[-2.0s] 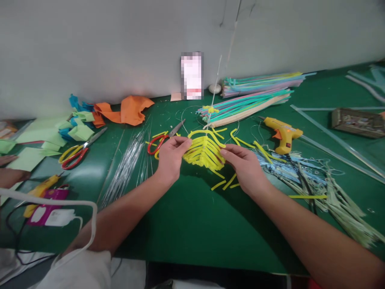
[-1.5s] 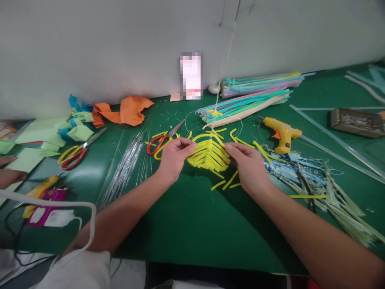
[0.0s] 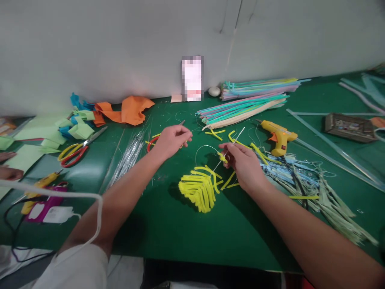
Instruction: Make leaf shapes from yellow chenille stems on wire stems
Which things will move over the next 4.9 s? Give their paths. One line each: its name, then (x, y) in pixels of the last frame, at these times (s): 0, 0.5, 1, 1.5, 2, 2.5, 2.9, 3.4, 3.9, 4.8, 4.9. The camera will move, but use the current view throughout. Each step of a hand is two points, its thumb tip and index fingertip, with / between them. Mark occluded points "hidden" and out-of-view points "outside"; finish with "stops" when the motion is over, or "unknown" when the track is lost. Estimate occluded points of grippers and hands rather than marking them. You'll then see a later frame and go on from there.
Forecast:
long yellow chenille stem: hidden hidden hidden hidden hidden (225, 104) (257, 130) (208, 144) (190, 131) (180, 146) (179, 145)
left hand: (193, 134)/(193, 138) (210, 118)/(217, 114) (220, 117)/(229, 117) (220, 118)/(222, 119) (223, 108)/(225, 109) (196, 107)/(197, 111) (190, 131)/(189, 136) (168, 132)/(165, 134) (160, 113)/(157, 121) (187, 133)/(190, 132) (188, 134)/(190, 134)
right hand: (228, 143)/(221, 147) (227, 147)/(235, 134) (225, 149)/(231, 134) (225, 149)/(228, 135) (224, 150)/(227, 136) (224, 150)/(227, 136) (239, 142)/(237, 128) (256, 138)/(253, 135) (221, 155)/(216, 154) (228, 161)/(214, 155) (222, 162)/(212, 160)

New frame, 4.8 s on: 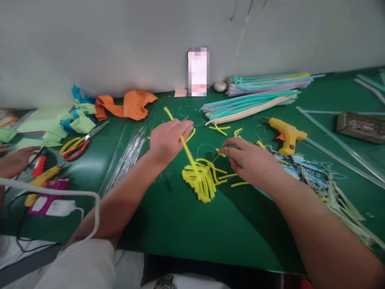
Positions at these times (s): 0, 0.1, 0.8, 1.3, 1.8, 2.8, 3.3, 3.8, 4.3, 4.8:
yellow chenille leaf on a wire stem: (200, 180) (200, 180) (358, 66) (218, 131) (209, 131) (228, 137) (229, 137) (229, 138) (226, 138) (219, 142)
long yellow chenille stem: (183, 142) (181, 142) (165, 134) (175, 136) (174, 135) (153, 122) (152, 125) (156, 129) (169, 140) (167, 140)
left hand: (190, 129)/(193, 128) (192, 130)/(194, 130) (193, 121)/(194, 118) (207, 138)/(202, 144) (202, 136)/(197, 142) (139, 87)/(160, 111) (121, 92)/(151, 113) (138, 99)/(163, 119) (216, 154)/(214, 152) (216, 159)/(217, 154)
right hand: (232, 159)/(218, 152) (225, 160)/(215, 157) (261, 131)/(259, 133) (227, 146)/(220, 148) (242, 141)/(241, 141) (237, 137)/(235, 139) (238, 137)/(236, 141) (238, 137)/(234, 139) (235, 138)/(230, 138) (230, 142)/(225, 143)

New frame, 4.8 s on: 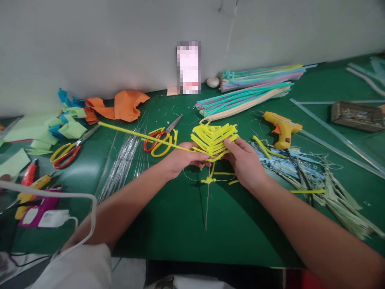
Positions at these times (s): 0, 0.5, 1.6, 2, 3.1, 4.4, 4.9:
yellow chenille leaf on a wire stem: (214, 140) (213, 138) (211, 136) (210, 136) (207, 137) (218, 135) (221, 137)
long yellow chenille stem: (160, 141) (152, 145) (161, 145) (162, 146) (176, 143) (213, 147) (214, 150)
left hand: (211, 157)/(212, 152) (206, 153)/(208, 146) (209, 149)/(206, 146) (208, 150)/(205, 145) (208, 154)/(203, 145) (205, 145)/(203, 144) (212, 152)/(208, 149)
right hand: (224, 139)/(220, 140) (214, 153)/(215, 148) (220, 148)/(233, 138) (218, 152)/(218, 151) (230, 147)/(231, 146) (220, 143)/(218, 148) (213, 152)/(212, 150)

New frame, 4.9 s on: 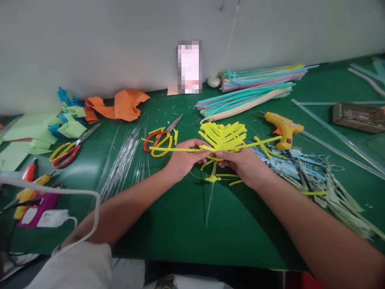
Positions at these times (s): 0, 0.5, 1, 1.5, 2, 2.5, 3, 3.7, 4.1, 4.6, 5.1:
yellow chenille leaf on a wire stem: (222, 137) (222, 139) (222, 139) (223, 138) (235, 133) (228, 139) (220, 145) (219, 147) (221, 142) (207, 147) (200, 155)
long yellow chenille stem: (215, 150) (216, 152) (215, 152) (216, 152) (224, 144) (226, 154) (218, 163) (214, 165) (227, 165) (214, 123) (210, 149)
left hand: (213, 153)/(209, 149) (207, 144)/(204, 144) (207, 142)/(202, 141) (201, 136)/(200, 140) (177, 133)/(175, 157) (200, 142)/(204, 142) (196, 148)/(194, 148) (196, 156)/(200, 143) (209, 150)/(213, 120) (200, 134)/(196, 131) (198, 136)/(196, 137)
right hand: (214, 153)/(213, 151) (214, 153)/(216, 156) (213, 154)/(215, 153) (214, 152)/(214, 151) (224, 144)/(227, 148) (215, 154)/(216, 152) (214, 162)/(212, 160) (216, 163)/(215, 165) (226, 156)/(224, 162) (226, 141)/(225, 176) (244, 191)/(254, 208)

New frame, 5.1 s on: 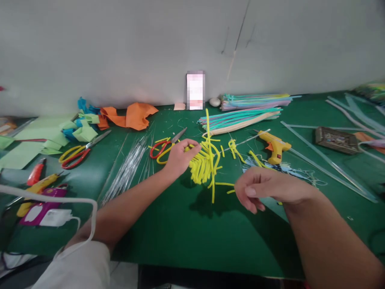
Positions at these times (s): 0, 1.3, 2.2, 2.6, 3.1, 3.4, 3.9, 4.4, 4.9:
yellow chenille leaf on a wire stem: (203, 164) (208, 188) (208, 188) (206, 186) (206, 182) stops
long yellow chenille stem: (211, 159) (220, 182) (220, 185) (217, 188) (216, 186) (216, 185) (215, 187) (216, 184) (216, 183)
left hand: (202, 147)/(199, 148) (215, 167)/(213, 165) (210, 173)/(208, 169) (211, 170)/(212, 163) (210, 164)/(206, 165) (211, 163)/(207, 163) (210, 161)/(207, 161) (208, 165)/(209, 163) (209, 164)/(206, 167)
right hand: (239, 194)/(248, 210) (221, 159)/(222, 161) (219, 167)/(214, 164) (214, 171)/(214, 174) (217, 167)/(215, 169) (215, 169)/(214, 167) (215, 166)/(212, 168) stops

